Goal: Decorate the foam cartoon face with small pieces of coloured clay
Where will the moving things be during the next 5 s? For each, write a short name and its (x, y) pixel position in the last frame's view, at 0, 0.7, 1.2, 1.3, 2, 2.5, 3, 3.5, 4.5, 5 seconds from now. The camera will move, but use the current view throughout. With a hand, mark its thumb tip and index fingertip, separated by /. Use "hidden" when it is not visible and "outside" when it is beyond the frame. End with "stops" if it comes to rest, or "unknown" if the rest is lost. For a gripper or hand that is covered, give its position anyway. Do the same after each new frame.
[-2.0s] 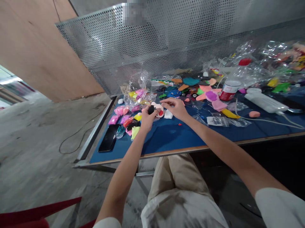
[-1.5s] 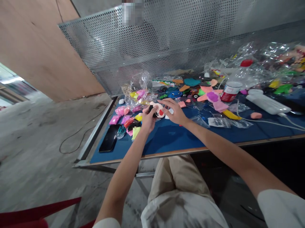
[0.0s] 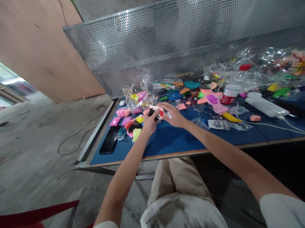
foam cartoon face with black hair and red mouth: (158, 113) (156, 112) (156, 112) (156, 112) (157, 113) (160, 114) (163, 114) (162, 113) (162, 115) (165, 116)
left hand: (161, 108)/(157, 110) (158, 107)/(155, 108) (159, 107)/(155, 108) (159, 107)/(155, 108) (159, 108)/(155, 108) (157, 108)/(155, 107) (161, 109)/(161, 108) (158, 107)/(158, 106) (163, 110)/(163, 109) (167, 112)/(166, 111)
right hand: (161, 116)/(155, 105) (161, 120)/(154, 103) (160, 121)/(155, 103) (159, 121)/(155, 103) (160, 109)/(157, 108) (161, 108)/(159, 107) (163, 109)/(160, 107) (163, 109)/(159, 105) (165, 110)/(157, 107) (171, 112)/(158, 112)

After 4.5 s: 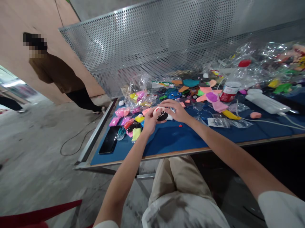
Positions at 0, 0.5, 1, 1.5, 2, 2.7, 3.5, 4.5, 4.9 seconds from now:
foam cartoon face with black hair and red mouth: (161, 115) (164, 115) (165, 118) (168, 119) (163, 109) (163, 105) (166, 108) (160, 103) (162, 103)
left hand: (162, 109)/(161, 108) (166, 112)/(165, 110) (169, 116)/(166, 111) (171, 120)/(168, 112) (162, 109)/(163, 109) (161, 109)/(159, 107) (162, 109)/(161, 110) (155, 105)/(157, 109) (154, 105)/(156, 106)
right hand: (164, 109)/(156, 106) (170, 111)/(156, 111) (167, 116)/(157, 116) (165, 118)/(158, 119) (164, 103)/(164, 105) (162, 106)/(162, 103) (165, 103)/(164, 101) (163, 108)/(162, 104) (163, 107)/(164, 104)

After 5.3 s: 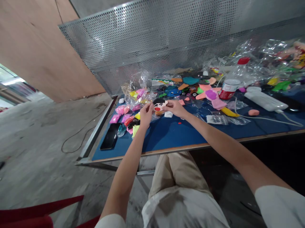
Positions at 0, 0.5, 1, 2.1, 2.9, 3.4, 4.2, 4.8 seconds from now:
foam cartoon face with black hair and red mouth: (159, 105) (161, 106) (166, 103) (177, 97) (165, 102) (162, 103) stops
left hand: (153, 104)/(154, 103) (152, 104)/(153, 104) (154, 109)/(157, 109) (156, 112)/(159, 111) (156, 106)/(158, 107) (158, 105)/(158, 106) (159, 106)/(159, 109) (160, 108)/(158, 113)
right hand: (160, 108)/(161, 106) (162, 104)/(163, 105) (168, 100)/(168, 100) (180, 93)/(179, 92) (168, 98)/(169, 97) (165, 101)/(166, 98) stops

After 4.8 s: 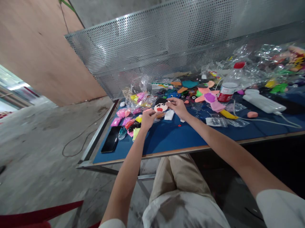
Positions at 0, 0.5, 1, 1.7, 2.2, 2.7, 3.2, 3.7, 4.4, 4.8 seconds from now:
foam cartoon face with black hair and red mouth: (161, 106) (159, 106) (158, 111) (117, 109) (111, 110) (124, 101) (158, 106) (159, 106) (158, 109) (158, 108)
left hand: (160, 111)/(159, 116) (162, 112)/(159, 107) (157, 109)/(156, 112) (118, 107)/(116, 106) (114, 109)/(113, 107) (127, 98)/(124, 98) (159, 101)/(158, 103) (153, 109)/(154, 111) stops
right hand: (164, 103)/(165, 101) (163, 104)/(163, 101) (160, 108)/(159, 106) (160, 113)/(157, 115) (160, 114)/(157, 116) (160, 113)/(159, 116) (161, 105)/(159, 103) (162, 107)/(163, 107) (161, 108)/(160, 107) (161, 108)/(160, 106)

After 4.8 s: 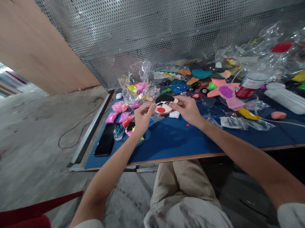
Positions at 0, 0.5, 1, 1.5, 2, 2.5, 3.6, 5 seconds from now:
left hand: (156, 103)/(157, 108) (164, 111)/(158, 100) (158, 106)/(157, 101) (155, 103)/(156, 105) (161, 110)/(158, 100) (160, 110)/(157, 101) (164, 113)/(156, 97) (166, 115)/(153, 94)
right hand: (169, 105)/(166, 102) (170, 100)/(167, 99) (169, 102)/(166, 100) (168, 103)/(166, 102) (170, 100)/(169, 100) (169, 101)/(169, 101) (171, 98)/(168, 100) (164, 105)/(162, 104)

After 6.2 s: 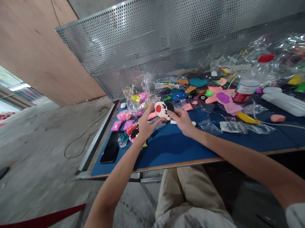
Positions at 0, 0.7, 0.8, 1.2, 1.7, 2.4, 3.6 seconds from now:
foam cartoon face with black hair and red mouth: (164, 110) (164, 110) (164, 111) (163, 113) (166, 113) (155, 114) (161, 97)
left hand: (164, 119)/(155, 103) (157, 110)/(156, 108) (156, 109)/(156, 109) (157, 110)/(156, 106) (165, 117)/(162, 110) (151, 110)/(152, 112) (161, 91)/(160, 94)
right hand: (166, 111)/(163, 114) (166, 112)/(164, 113) (165, 112)/(164, 113) (164, 114)/(163, 116) (169, 109)/(168, 107) (176, 108)/(175, 112) (171, 118)/(171, 123)

